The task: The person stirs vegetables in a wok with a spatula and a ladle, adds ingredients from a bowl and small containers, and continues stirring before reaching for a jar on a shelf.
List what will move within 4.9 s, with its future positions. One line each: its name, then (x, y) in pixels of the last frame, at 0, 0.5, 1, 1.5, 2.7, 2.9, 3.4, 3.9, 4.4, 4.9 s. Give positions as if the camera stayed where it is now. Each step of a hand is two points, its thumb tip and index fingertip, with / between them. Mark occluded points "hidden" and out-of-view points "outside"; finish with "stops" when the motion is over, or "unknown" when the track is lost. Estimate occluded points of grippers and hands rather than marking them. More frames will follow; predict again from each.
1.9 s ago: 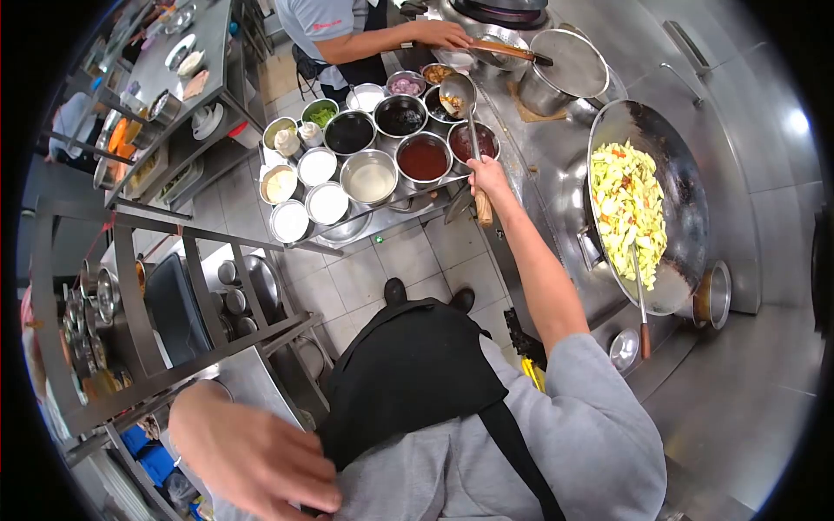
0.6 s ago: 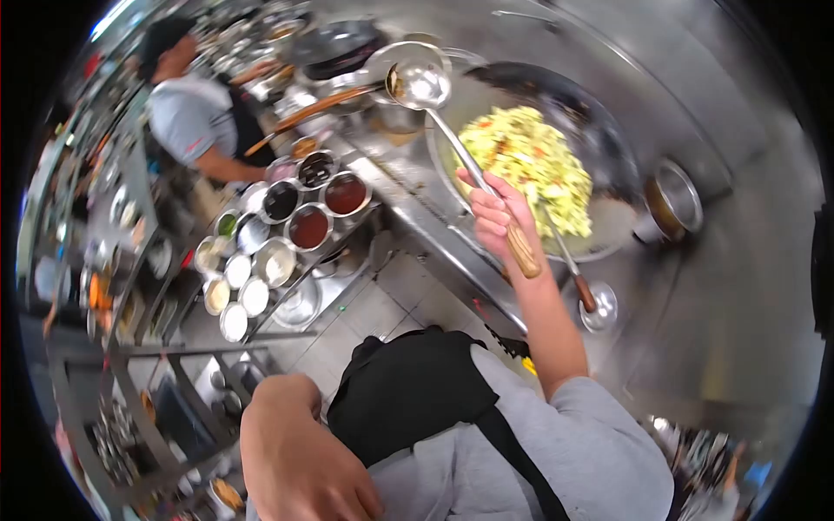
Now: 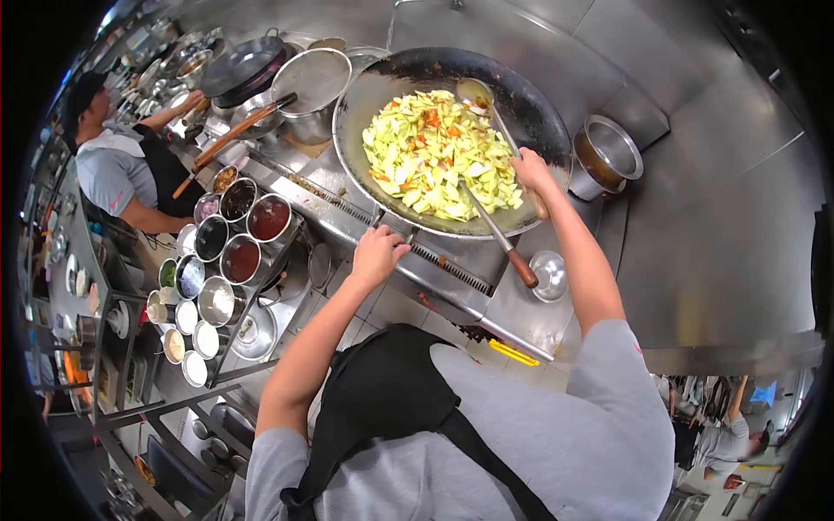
steel ladle with light wooden handle: (503, 133) (494, 145) (524, 145) (494, 125) (295, 352) (219, 435) (182, 469) (177, 453) (171, 445) (170, 440)
left hand: (407, 248)/(399, 244) (407, 248)/(401, 245) (407, 253)/(405, 242) (404, 249)/(404, 241) (302, 431)/(316, 418) (268, 476)/(277, 479) (218, 487)/(226, 493) (201, 470)/(208, 474) (195, 468)/(198, 470) (192, 459)/(195, 462)
right hand: (512, 158)/(517, 160) (527, 199)/(527, 184) (531, 170)/(534, 170) (495, 142)/(498, 139) (308, 381)/(302, 360) (266, 456)/(251, 438) (161, 359)/(157, 349) (161, 334)/(164, 336) (178, 318)/(179, 322) (174, 320)/(176, 324)

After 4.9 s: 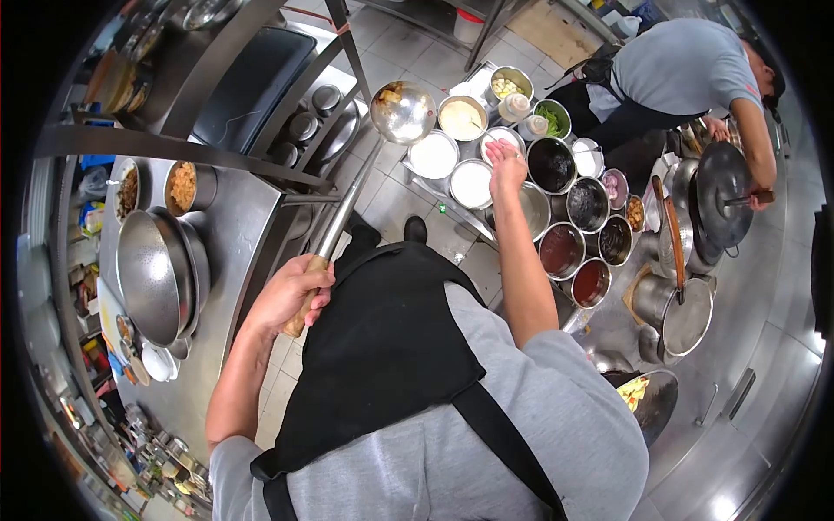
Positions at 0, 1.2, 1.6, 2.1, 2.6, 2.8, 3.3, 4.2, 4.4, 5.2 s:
steel ladle with light wooden handle: (349, 203) (360, 189) (361, 190) (363, 189) (357, 190) (358, 199) (313, 237) (282, 262) (286, 260) (297, 253)
small metal seasoning spoon: (482, 130) (485, 133) (481, 129) (487, 132) (479, 133) (486, 132) (453, 164) (449, 172) (450, 178) (454, 170)
left hand: (333, 277)/(329, 277) (339, 268)/(334, 268) (342, 263)/(338, 265) (346, 257)/(342, 260) (341, 264)/(336, 266) (343, 266)/(339, 269) (300, 311)/(299, 308) (256, 321)/(256, 319) (259, 316)/(259, 316) (268, 312)/(269, 310)
right hand: (509, 143)/(500, 139) (506, 147)/(499, 142) (503, 135)/(495, 133) (511, 146)/(502, 140) (501, 141)/(494, 137) (508, 143)/(499, 139) (470, 168)/(462, 164) (468, 184)/(462, 177) (474, 194)/(467, 186) (475, 185)/(468, 179)

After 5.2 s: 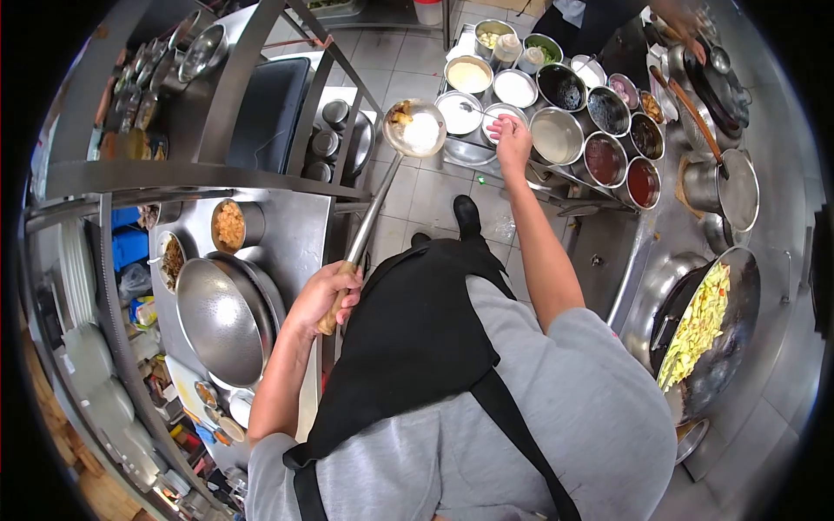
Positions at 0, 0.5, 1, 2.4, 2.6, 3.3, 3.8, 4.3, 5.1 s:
steel ladle with light wooden handle: (373, 211) (382, 208) (419, 194) (432, 163) (433, 158) (375, 171) (360, 221) (369, 210) (371, 205)
small metal seasoning spoon: (482, 113) (519, 144) (531, 136) (535, 106) (541, 106) (500, 109) (479, 117) (486, 121) (479, 114)
left hand: (359, 279)/(359, 279) (355, 299)/(354, 289) (381, 271)/(380, 266) (396, 248)/(396, 241) (399, 239)/(399, 233) (370, 263)/(368, 255) (353, 304)/(353, 295) (363, 285)/(365, 279) (368, 277)/(368, 271)
right hand: (506, 119)/(498, 117) (540, 140)/(533, 136) (558, 149)/(549, 143) (554, 109)/(546, 106) (558, 112)/(550, 108) (519, 110)/(510, 110) (496, 116)/(489, 115) (510, 126)/(504, 122) (491, 115)/(486, 113)

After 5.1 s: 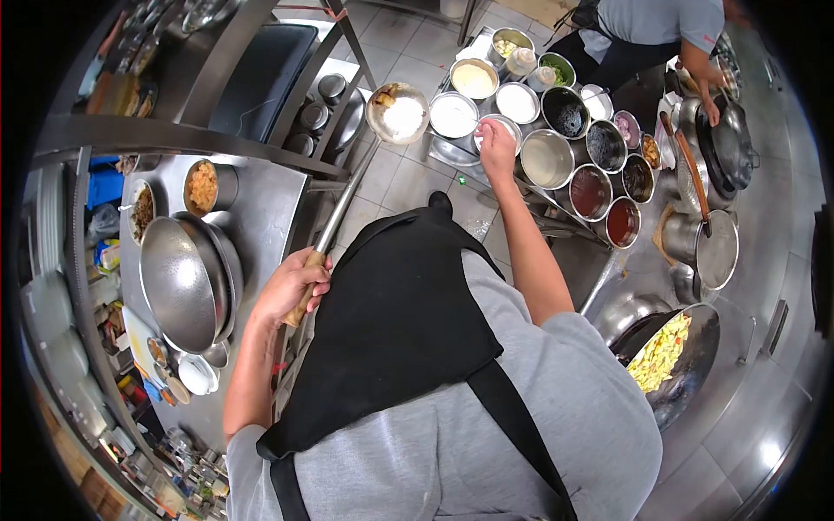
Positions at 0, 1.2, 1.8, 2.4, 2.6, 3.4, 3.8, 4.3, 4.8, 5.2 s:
steel ladle with light wooden handle: (344, 201) (338, 199) (344, 198) (344, 178) (350, 170) (350, 164) (526, 247) (625, 436) (630, 433) (612, 435)
steel spatula with dark wooden handle: (606, 411) (606, 411) (606, 411) (606, 411) (606, 411) (606, 411) (606, 411) (606, 411) (606, 411) (614, 395)
small metal seasoning spoon: (474, 122) (481, 118) (486, 102) (492, 92) (492, 93) hidden hidden hidden hidden hidden
left hand: (327, 274)/(329, 268) (323, 280)/(324, 271) (322, 286)/(326, 278) (328, 262)/(329, 254) (335, 248)/(336, 242) (324, 253)/(329, 241) (431, 312)/(434, 307) (504, 450)/(522, 443) (598, 437)/(590, 428) (619, 421)/(617, 419)
right hand: (487, 126)/(482, 123) (507, 122)/(499, 119) (500, 110)/(493, 108) (512, 95)/(506, 93) (512, 96)/(504, 93) (506, 103)/(507, 103) (452, 271)/(444, 255) (590, 447)/(595, 447) (606, 437)/(602, 438) (606, 435)/(608, 432)

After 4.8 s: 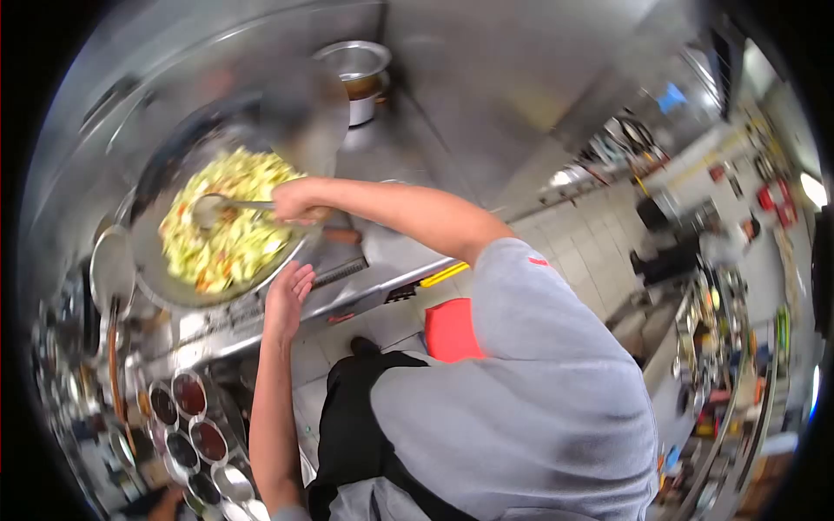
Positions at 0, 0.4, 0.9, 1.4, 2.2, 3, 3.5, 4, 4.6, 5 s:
steel ladle with light wooden handle: (254, 204) (293, 188) (233, 193) (253, 233) (253, 224) (244, 214) (261, 204) (271, 219) (284, 171) (258, 189)
steel spatula with dark wooden handle: (306, 229) (256, 261) (180, 312) (175, 309) (197, 300) (212, 282) (216, 286) (218, 281) (214, 282) (208, 287)
left hand: (288, 263)/(299, 264) (255, 254)/(255, 265) (177, 340)/(184, 343) (172, 340)/(180, 336) (203, 324)/(203, 316) (241, 318)/(227, 312) stops
right hand: (287, 224)/(296, 221) (296, 199)/(296, 193) (251, 215)/(253, 205) (330, 271)/(314, 251) (270, 258)/(272, 254) (263, 215)/(264, 216) (350, 227)/(335, 208) (342, 232)/(331, 218) (314, 193)/(319, 188) (296, 209)/(294, 203)

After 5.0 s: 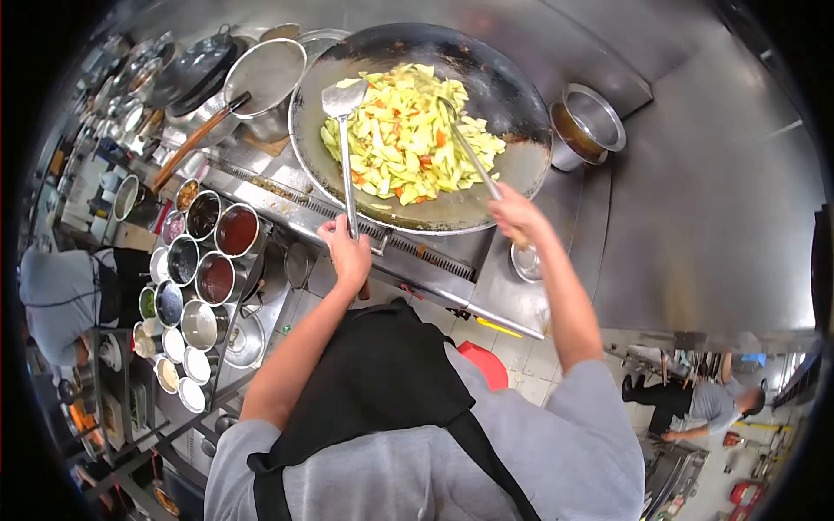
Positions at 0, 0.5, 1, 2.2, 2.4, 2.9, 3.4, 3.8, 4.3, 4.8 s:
steel ladle with light wooden handle: (474, 159) (417, 122) (472, 173) (440, 193) (484, 188) (450, 165) (470, 115) (456, 146) (464, 194) (469, 184)
steel spatula with dark wooden handle: (348, 180) (338, 183) (320, 193) (330, 170) (318, 180) (344, 189) (343, 185) (351, 193) stops
left hand: (359, 236)/(350, 218) (358, 235)/(350, 227) (321, 234)/(325, 233) (298, 199)/(306, 183) (303, 217)/(300, 200) (366, 237)/(355, 236) stops
right hand: (490, 207)/(489, 199) (432, 153)/(433, 140) (540, 261)/(533, 238) (462, 253)/(469, 256) (499, 231)/(497, 232) (447, 190)/(443, 190) (468, 147)/(469, 135) (503, 203)/(498, 183) (486, 242)/(494, 233) (456, 213)/(465, 212)

